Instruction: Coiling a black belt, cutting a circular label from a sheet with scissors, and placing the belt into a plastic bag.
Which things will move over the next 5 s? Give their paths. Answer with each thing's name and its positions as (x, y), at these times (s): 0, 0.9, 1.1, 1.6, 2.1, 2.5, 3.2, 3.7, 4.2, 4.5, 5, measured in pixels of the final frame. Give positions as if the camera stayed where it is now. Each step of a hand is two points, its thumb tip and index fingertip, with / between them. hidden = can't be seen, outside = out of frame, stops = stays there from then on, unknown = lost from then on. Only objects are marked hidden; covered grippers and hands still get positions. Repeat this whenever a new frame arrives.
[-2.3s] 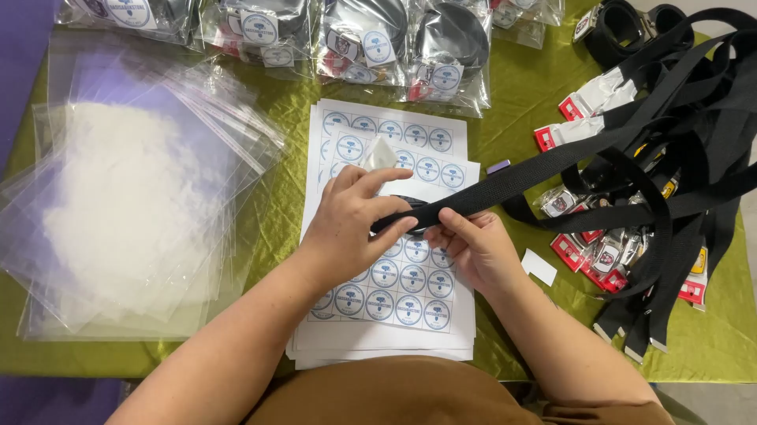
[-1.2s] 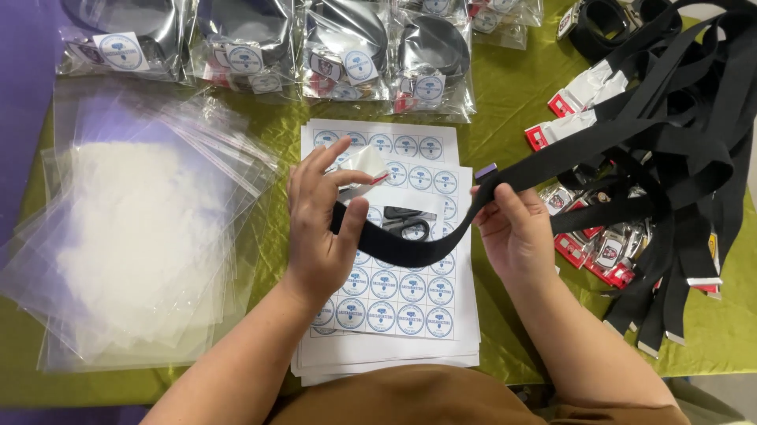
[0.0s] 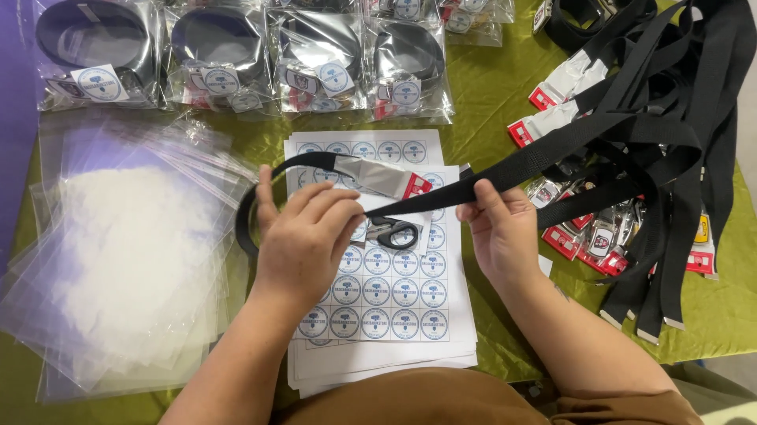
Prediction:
black belt with yellow buckle and red tag: (396, 208) (392, 231) (393, 229) (352, 199) (373, 223) (384, 263) (364, 293) (368, 310) (380, 268) (387, 271) (389, 265)
cut strip of circular labels: (384, 201) (384, 201) (384, 201) (384, 201) (384, 201) (384, 201) (354, 189) (338, 182) (327, 172) stops
left hand: (361, 213)/(358, 213) (382, 231)/(388, 224) (372, 227)/(385, 222) (367, 231)/(388, 229) (386, 243)/(386, 239) (395, 282)/(388, 271) (361, 238)/(345, 206) (363, 249)/(368, 228) (369, 223)/(366, 211) (384, 256)/(387, 237) (373, 294)/(365, 283)
right hand: (477, 184)/(473, 185) (438, 218)/(436, 216) (489, 175)/(483, 184) (579, 142)/(582, 129) (540, 158)/(511, 149) (461, 206)/(446, 193) (441, 228)/(420, 237) (411, 269)/(406, 264) (414, 271)/(391, 265) (424, 247)/(409, 243) (420, 238)/(416, 220)

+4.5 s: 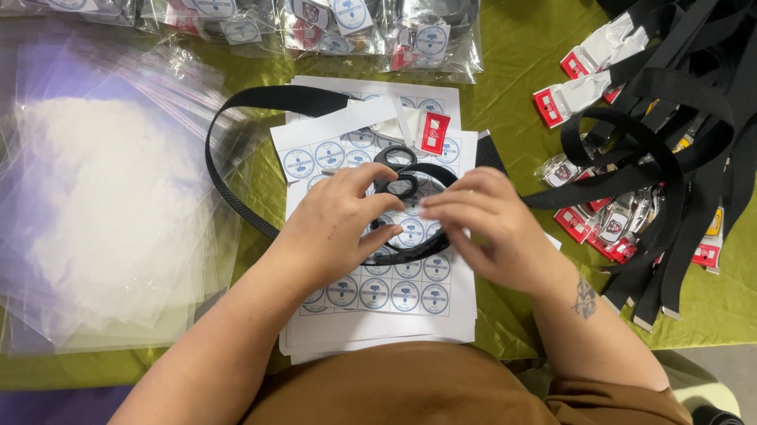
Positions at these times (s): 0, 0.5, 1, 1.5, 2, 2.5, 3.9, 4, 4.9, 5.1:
black belt with yellow buckle and red tag: (396, 242) (398, 235) (402, 228) (408, 225) (413, 233) (420, 246) (382, 225) (379, 227) (401, 211) (419, 202)
cut strip of circular labels: (334, 125) (334, 125) (334, 125) (334, 125) (334, 125) (334, 125) (360, 141) (367, 146) (367, 157) (366, 179)
left hand: (393, 225)/(398, 205) (377, 264)/(370, 252) (358, 252)/(358, 252) (337, 248)/(350, 258) (343, 269)/(356, 268) (341, 270)/(354, 266) (317, 189)/(325, 179) (315, 183)/(323, 174) (320, 200)/(327, 149) (307, 213)/(322, 157)
right hand: (439, 219)/(424, 213) (435, 209)/(434, 189) (433, 249)/(432, 247) (460, 244)/(458, 249) (450, 229)/(458, 229) (439, 194)/(437, 205) (424, 259)/(414, 263) (427, 254)/(421, 260) (440, 222)/(443, 220) (465, 207)/(459, 200)

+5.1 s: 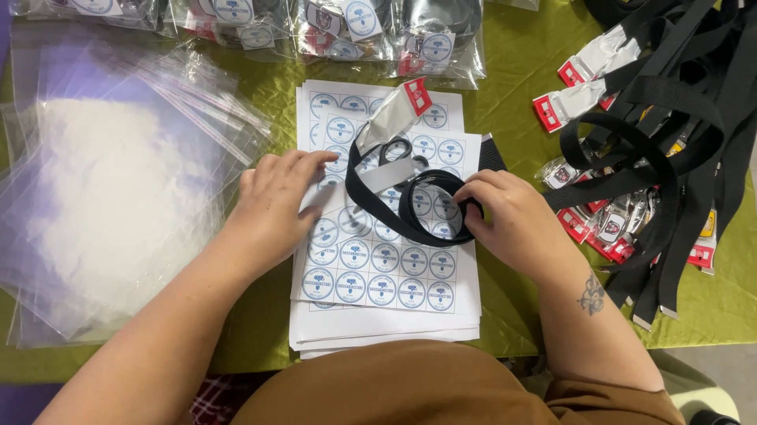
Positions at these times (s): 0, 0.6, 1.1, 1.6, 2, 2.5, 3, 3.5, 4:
black belt with yellow buckle and red tag: (423, 203) (432, 213) (421, 225) (437, 201) (463, 179) (453, 166) (447, 155) (431, 165) (431, 167)
black-handled scissors: (396, 163) (396, 163) (396, 163) (396, 163) (402, 175) (439, 245) stops
cut strip of circular labels: (373, 181) (363, 194) (364, 210) (333, 234) (322, 237) (313, 234) (319, 232) stops
left hand: (315, 213)/(330, 159) (343, 208)/(356, 181) (363, 224)/(371, 191) (351, 220)/(390, 200) (366, 237)/(395, 199) (369, 263)/(415, 256) (379, 232)/(384, 195) (375, 236)/(363, 197) (252, 213)/(208, 131)
right hand: (468, 208)/(463, 201) (472, 195)/(453, 186) (440, 203)/(426, 213) (416, 228)/(421, 214) (456, 193)/(459, 180) (448, 198)/(442, 188) (451, 191)/(444, 170) (439, 199)/(429, 179) (441, 205)/(424, 185)

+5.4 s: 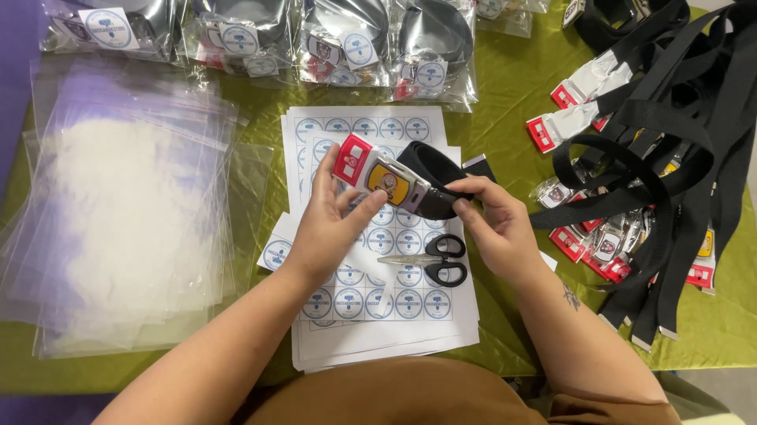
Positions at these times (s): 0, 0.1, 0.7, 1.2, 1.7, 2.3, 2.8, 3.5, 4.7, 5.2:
black belt with yellow buckle and red tag: (423, 183) (424, 181) (397, 190) (419, 184) (420, 190) (415, 186) (414, 184) (415, 189) (426, 193) (428, 191)
left hand: (383, 194)/(339, 149) (389, 204)/(364, 169) (388, 213)/(393, 195) (401, 232)/(410, 213) (405, 270)/(410, 211) (395, 226)/(409, 209) (405, 230)/(413, 212) (356, 195)/(368, 187) (393, 221)/(394, 173) (398, 227)/(395, 174)
right hand: (457, 202)/(447, 188) (462, 202)/(453, 186) (416, 228)/(409, 219) (424, 241)/(432, 212) (424, 238)/(422, 223) (433, 230)/(421, 221) (454, 230)/(448, 211) (471, 214)/(450, 199) (485, 203)/(462, 189) (484, 199)/(460, 184)

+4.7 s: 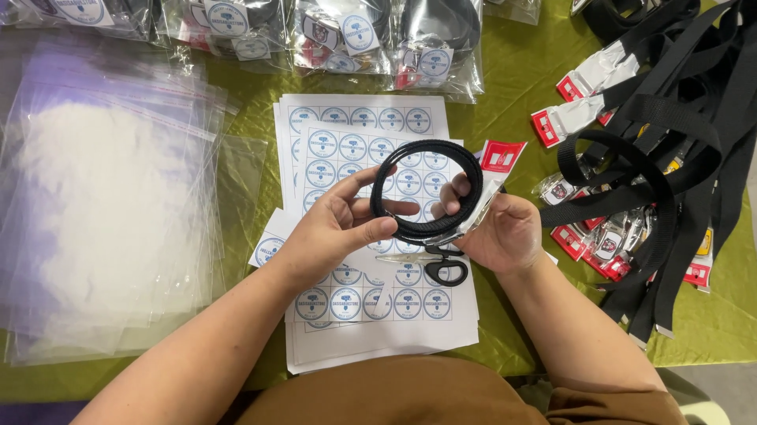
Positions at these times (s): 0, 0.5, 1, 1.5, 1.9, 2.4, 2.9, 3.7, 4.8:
black belt with yellow buckle and red tag: (428, 192) (430, 191) (430, 188) (417, 181) (417, 169) (371, 194) (371, 197) (382, 207) (392, 232)
black-handled scissors: (431, 259) (431, 259) (431, 259) (431, 259) (431, 259) (431, 259) (433, 261) (453, 208) (455, 199)
left hand: (395, 224)/(394, 170) (399, 231)/(396, 172) (394, 222)/(394, 172) (398, 226)/(392, 168) (364, 184)/(389, 178) (316, 170)/(353, 177) (332, 167)/(348, 166) (370, 186)/(373, 176) (379, 200)/(383, 206)
right hand: (489, 204)/(465, 189) (487, 199)/(463, 183) (484, 196)/(461, 181) (467, 195)/(444, 181) (435, 239)/(433, 214) (399, 260)/(398, 237) (455, 275)/(454, 252) (459, 220)/(475, 190) (473, 205)/(480, 180)

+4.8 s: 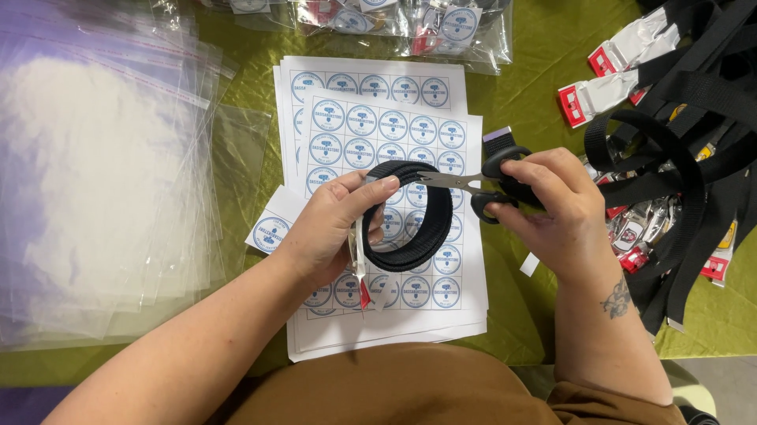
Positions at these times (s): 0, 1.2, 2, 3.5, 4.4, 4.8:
black belt with yellow buckle and red tag: (405, 217) (402, 215) (402, 216) (389, 190) stops
black-handled scissors: (475, 184) (477, 183) (477, 183) (472, 189) (473, 186) (482, 160)
left hand: (393, 183)/(395, 188) (389, 175)/(386, 189) (391, 176)/(386, 191) (351, 153)/(356, 169) (352, 152)/(350, 173) (351, 154)/(358, 167)
right hand: (493, 190)/(505, 164) (494, 190)/(510, 163) (498, 181)/(503, 170) (458, 237)/(482, 174) (477, 196)/(490, 179) (488, 180)/(503, 161)

